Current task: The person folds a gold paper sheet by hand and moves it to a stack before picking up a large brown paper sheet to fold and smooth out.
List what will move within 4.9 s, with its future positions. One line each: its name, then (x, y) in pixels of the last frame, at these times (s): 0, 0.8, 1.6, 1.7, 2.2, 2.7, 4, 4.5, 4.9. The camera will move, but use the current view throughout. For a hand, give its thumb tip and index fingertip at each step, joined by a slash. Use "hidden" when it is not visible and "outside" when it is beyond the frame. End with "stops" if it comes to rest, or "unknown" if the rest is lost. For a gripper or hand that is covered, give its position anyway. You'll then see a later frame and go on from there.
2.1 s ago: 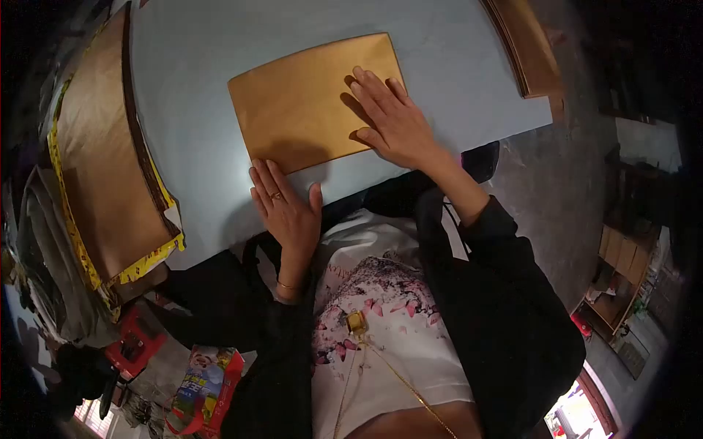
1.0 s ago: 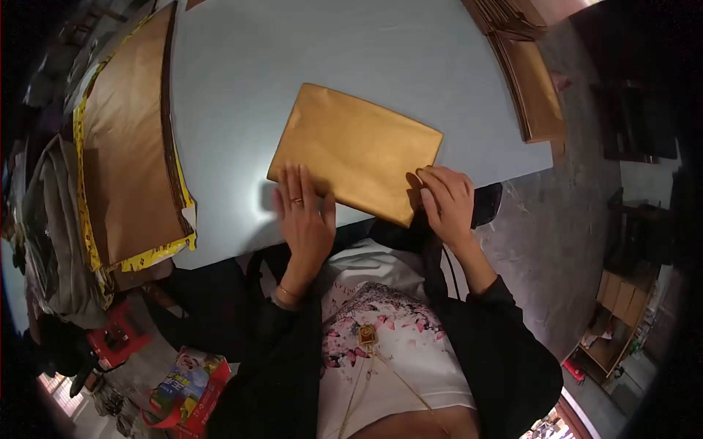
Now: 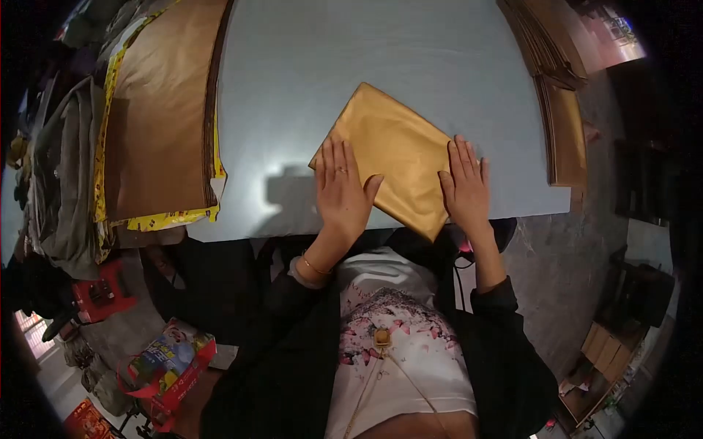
small folded gold paper: (388, 158) (388, 158) (388, 158) (388, 158) (409, 169) (561, 133) (567, 140) (573, 141) (573, 141)
left hand: (382, 176)/(354, 142) (376, 115)/(364, 88) (328, 205)/(307, 182) (324, 191)/(306, 171) (371, 167)/(377, 156) (380, 174)/(382, 159) (380, 177)/(382, 163) (381, 177)/(385, 164) (245, 205)/(246, 190)

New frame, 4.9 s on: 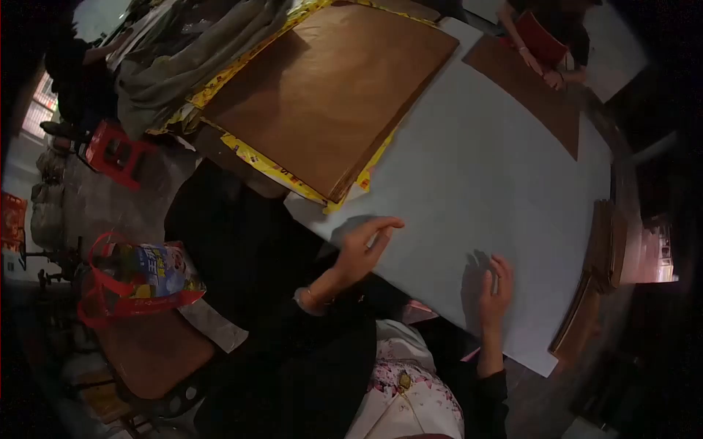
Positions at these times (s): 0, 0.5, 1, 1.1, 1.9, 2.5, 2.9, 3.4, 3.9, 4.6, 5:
large gold and brown paper sheet: (335, 88) (335, 88) (317, 108) stops
left hand: (389, 231)/(397, 222) (306, 161)/(309, 152) (307, 165)/(310, 156) (306, 167)/(309, 160) stops
right hand: (489, 272)/(490, 262) (346, 183)/(339, 172) (340, 185)/(329, 173) (336, 176)/(332, 170) (336, 163)/(335, 158) (336, 159)/(336, 159) (336, 173)/(338, 157) (335, 167)/(337, 164) (335, 173)/(335, 170) (332, 157)/(335, 158) (345, 178)/(336, 165)

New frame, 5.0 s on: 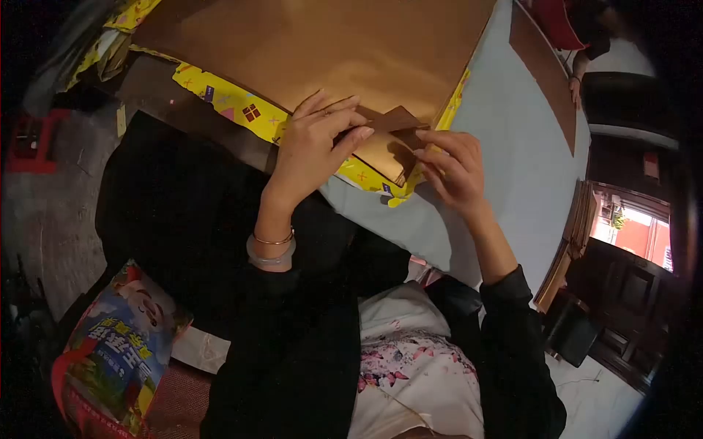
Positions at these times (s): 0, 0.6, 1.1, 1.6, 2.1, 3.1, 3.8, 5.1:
large gold and brown paper sheet: (330, 31) (325, 38) (331, 32) (328, 27) (315, 20) (318, 28) (340, 40) (590, 175)
left hand: (366, 132)/(356, 121) (365, 132)/(358, 122) (364, 131)/(359, 120) (363, 133)/(359, 121) (366, 132)/(359, 124) (367, 137)/(364, 119) (355, 132)/(373, 111) (636, 243)/(630, 235)
right hand: (424, 161)/(425, 145) (408, 154)/(407, 145) (406, 147)/(409, 141) (410, 143)/(410, 138) (405, 129)/(407, 121) (408, 124)/(412, 116) (415, 132)/(426, 108) (504, 237)/(489, 215)

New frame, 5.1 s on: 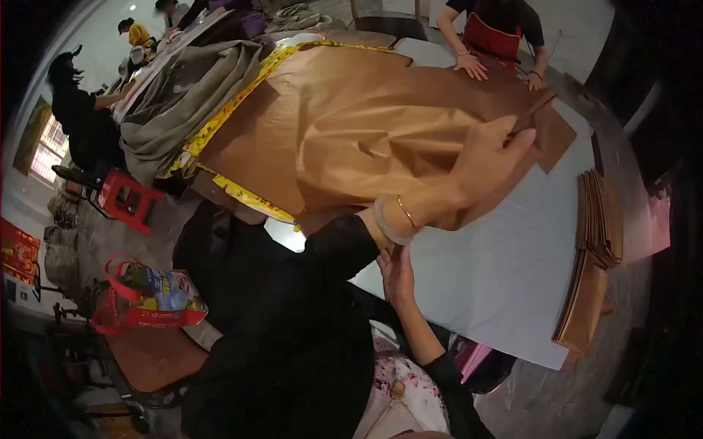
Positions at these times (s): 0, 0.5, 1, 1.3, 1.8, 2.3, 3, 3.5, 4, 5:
large gold and brown paper sheet: (401, 137) (360, 136) (443, 158) (476, 233) (467, 251) (462, 255) (469, 263) (460, 262) (464, 241) (455, 244)
left hand: (530, 136)/(523, 140) (254, 281)/(273, 252) (280, 208)/(274, 187) (298, 254)/(317, 244) (315, 287)/(327, 289) (309, 297)/(320, 296) (306, 288)/(321, 288) (266, 248)/(281, 223) (385, 209)/(394, 193) (347, 243)/(339, 248)
right hand: (406, 244)/(391, 231) (463, 210)/(449, 195) (556, 158)/(551, 133) (541, 301)/(538, 293) (502, 351)/(505, 346) (494, 359)/(500, 355) (495, 356)/(497, 342) (523, 355)/(518, 348) (535, 341)/(531, 337) (540, 327)/(527, 325)

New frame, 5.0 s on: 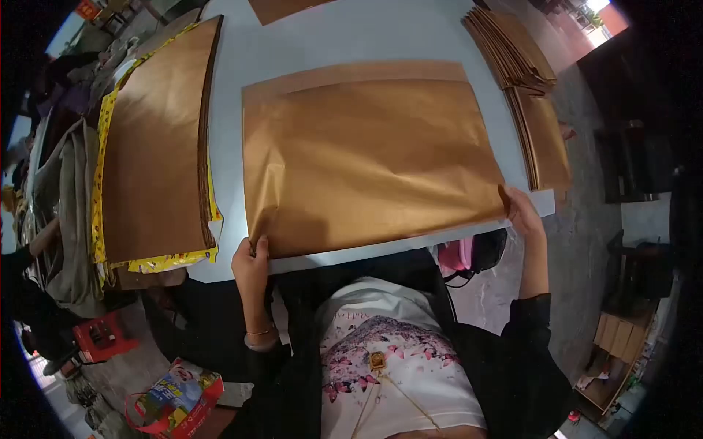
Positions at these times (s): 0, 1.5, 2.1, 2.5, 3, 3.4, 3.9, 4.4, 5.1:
left hand: (263, 236)/(261, 245) (260, 227)/(256, 234) (261, 227)/(256, 236) (262, 225)/(256, 236) (266, 226)/(257, 234) (265, 226)/(259, 234) (264, 226)/(257, 237) (262, 227)/(255, 235) (266, 225)/(261, 210)
right hand: (512, 184)/(496, 187) (495, 167)/(495, 176) (496, 172)/(500, 178) stops

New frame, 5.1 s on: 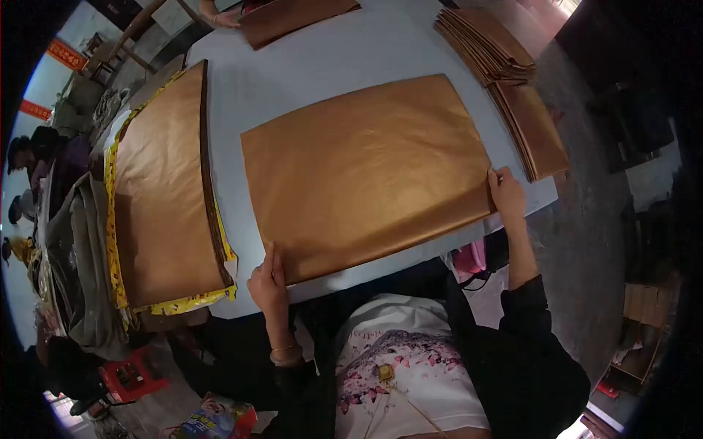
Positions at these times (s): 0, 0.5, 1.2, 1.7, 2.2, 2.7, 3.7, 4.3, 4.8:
left hand: (277, 259)/(271, 245) (278, 259)/(272, 244) (277, 259)/(271, 244) (277, 258)/(270, 245) (277, 262)/(259, 254) (426, 213)/(406, 182) (295, 250)/(264, 240) (310, 244)/(277, 230) (307, 244)/(276, 231)
right hand: (490, 173)/(499, 176) (392, 163)/(398, 147) (370, 192)/(376, 164) (457, 167)/(468, 147) (459, 167)/(469, 145) (458, 166)/(467, 144) (457, 168)/(467, 145) (364, 192)/(370, 162) (342, 236)/(338, 206)

